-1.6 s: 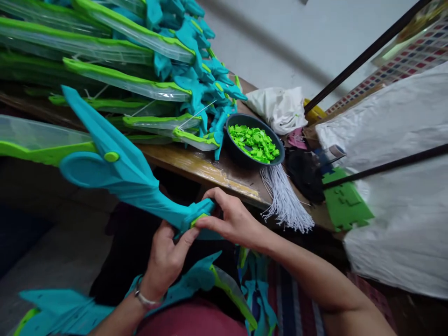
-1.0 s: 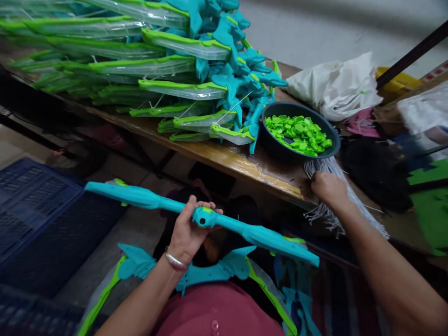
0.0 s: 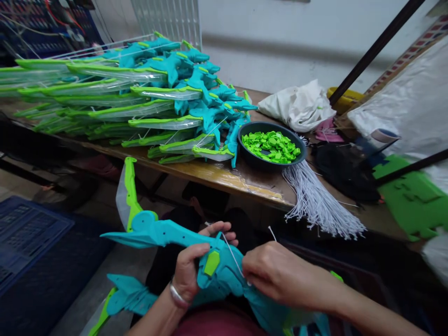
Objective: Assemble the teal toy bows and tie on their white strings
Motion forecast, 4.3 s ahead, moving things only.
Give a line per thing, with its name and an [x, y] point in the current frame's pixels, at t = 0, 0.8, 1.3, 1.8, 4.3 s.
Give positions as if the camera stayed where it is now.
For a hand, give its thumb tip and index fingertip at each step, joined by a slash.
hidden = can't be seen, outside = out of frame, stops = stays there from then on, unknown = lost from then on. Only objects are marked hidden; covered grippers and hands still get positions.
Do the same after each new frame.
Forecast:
teal and green toy bow: [216, 261] [215, 300] [138, 262] [152, 247] [155, 266]
white string: [238, 264] [240, 218] [360, 186] [278, 197] hidden
left hand: [208, 248]/[221, 228] [223, 290]/[238, 282] [124, 254]/[127, 240] [146, 247]/[144, 239] outside
right hand: [245, 273]/[252, 280] [243, 166]/[239, 166] [377, 162]/[381, 140] [251, 184]/[248, 188] unknown

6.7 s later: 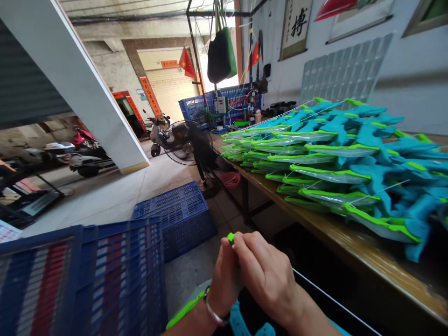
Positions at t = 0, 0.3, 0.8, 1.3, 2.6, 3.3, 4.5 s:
teal and green toy bow: hidden [241, 309] [263, 302] [265, 301] [279, 315] [283, 316] outside
white string: [329, 299] [347, 313] [277, 261] [362, 320] [381, 329] outside outside
right hand: [241, 254]/[231, 239] [257, 254]/[244, 249] [288, 238]/[282, 240] [272, 244]/[268, 248] [278, 244]/[276, 252] [286, 257]/[288, 272] [280, 253]/[279, 263]

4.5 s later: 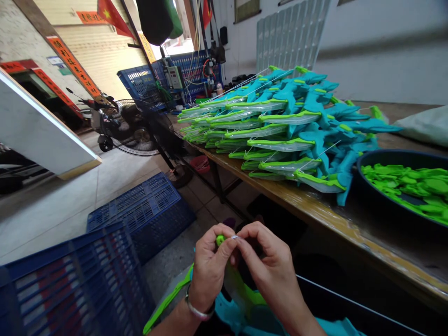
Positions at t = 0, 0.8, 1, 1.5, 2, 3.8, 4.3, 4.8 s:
teal and green toy bow: [258, 313] [262, 316] [262, 315] [259, 319] [260, 319] [291, 186] [264, 84] [281, 81]
white string: [329, 293] [336, 302] [334, 298] [331, 297] [332, 293] hidden hidden hidden
left hand: [233, 237]/[234, 243] [238, 237]/[236, 249] [237, 237]/[237, 247] [235, 235]/[236, 245] [233, 231]/[235, 246] [93, 104]/[99, 122] [182, 52]/[184, 58] [229, 208]/[229, 200]
right hand: [239, 237]/[239, 247] [244, 238]/[241, 241] [244, 236]/[243, 240] [244, 241]/[240, 249] [251, 239]/[247, 248] unknown

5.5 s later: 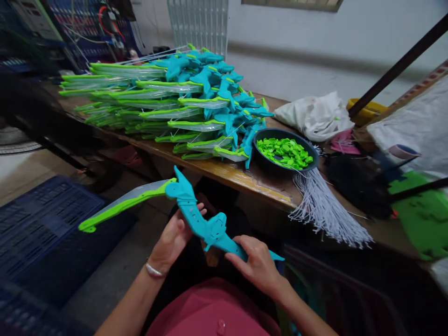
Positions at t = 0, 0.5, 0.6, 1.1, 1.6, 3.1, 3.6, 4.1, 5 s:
teal and green toy bow: [214, 233] [217, 255] [217, 251] [224, 258] [224, 266] [214, 200] [175, 207] [189, 215] [222, 204]
left hand: [182, 218]/[191, 202] [177, 214]/[181, 204] [173, 217]/[180, 207] [150, 238]/[157, 218] [158, 211]/[157, 193] [226, 226]/[221, 210] [181, 204]/[173, 190] [191, 218]/[190, 200] [225, 208]/[218, 198]
right hand: [226, 252]/[231, 244] [219, 238]/[224, 239] [210, 219]/[209, 213] [197, 219]/[194, 212] [203, 232]/[202, 228] [194, 179]/[198, 170] [287, 148]/[290, 149] [286, 146]/[294, 155] [238, 209]/[242, 211]

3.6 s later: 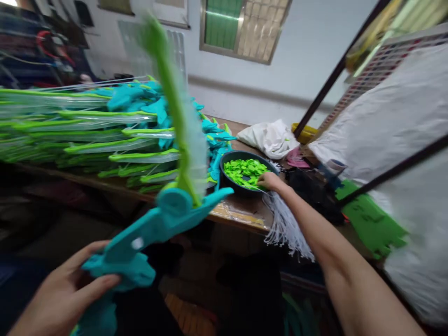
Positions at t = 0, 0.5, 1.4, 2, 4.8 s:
teal and green toy bow: [115, 275] [139, 281] [188, 250] [184, 254] [101, 319]
small green plastic cap: hidden hidden [207, 247] [192, 256] hidden
left hand: [126, 267]/[120, 243] [141, 288]/[145, 254] [191, 256]/[184, 241] [190, 258]/[185, 244] [62, 305]/[124, 279]
right hand: [254, 170]/[256, 170] [253, 168]/[261, 177] [207, 255]/[213, 256] [199, 269]/[192, 263] [110, 320]/[100, 300]

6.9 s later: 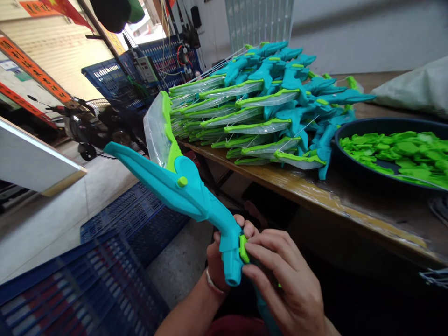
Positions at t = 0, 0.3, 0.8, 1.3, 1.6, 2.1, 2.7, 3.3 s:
teal and green toy bow: [233, 247] [233, 247] [236, 244] [250, 244] [281, 215] [272, 257] [262, 269] [245, 266]
white string: hidden hidden hidden hidden hidden outside [401, 229] [316, 278]
small green plastic cap: hidden hidden hidden hidden [281, 226] [271, 260] [257, 269] [245, 269]
small green plastic cap: [244, 248] [243, 247] [245, 241] [255, 234] hidden hidden hidden hidden
left hand: [216, 234]/[238, 227] [218, 235]/[239, 227] [218, 232]/[235, 221] [229, 228]/[243, 219] [287, 211]/[276, 196] [273, 266]/[271, 230] [256, 277]/[269, 251] [246, 276]/[245, 262]
right hand: [250, 268]/[244, 248] [251, 264]/[241, 252] [234, 270]/[244, 239] [249, 263]/[250, 241] [344, 240]/[350, 224] outside [356, 254]/[339, 247] [351, 286]/[348, 293]

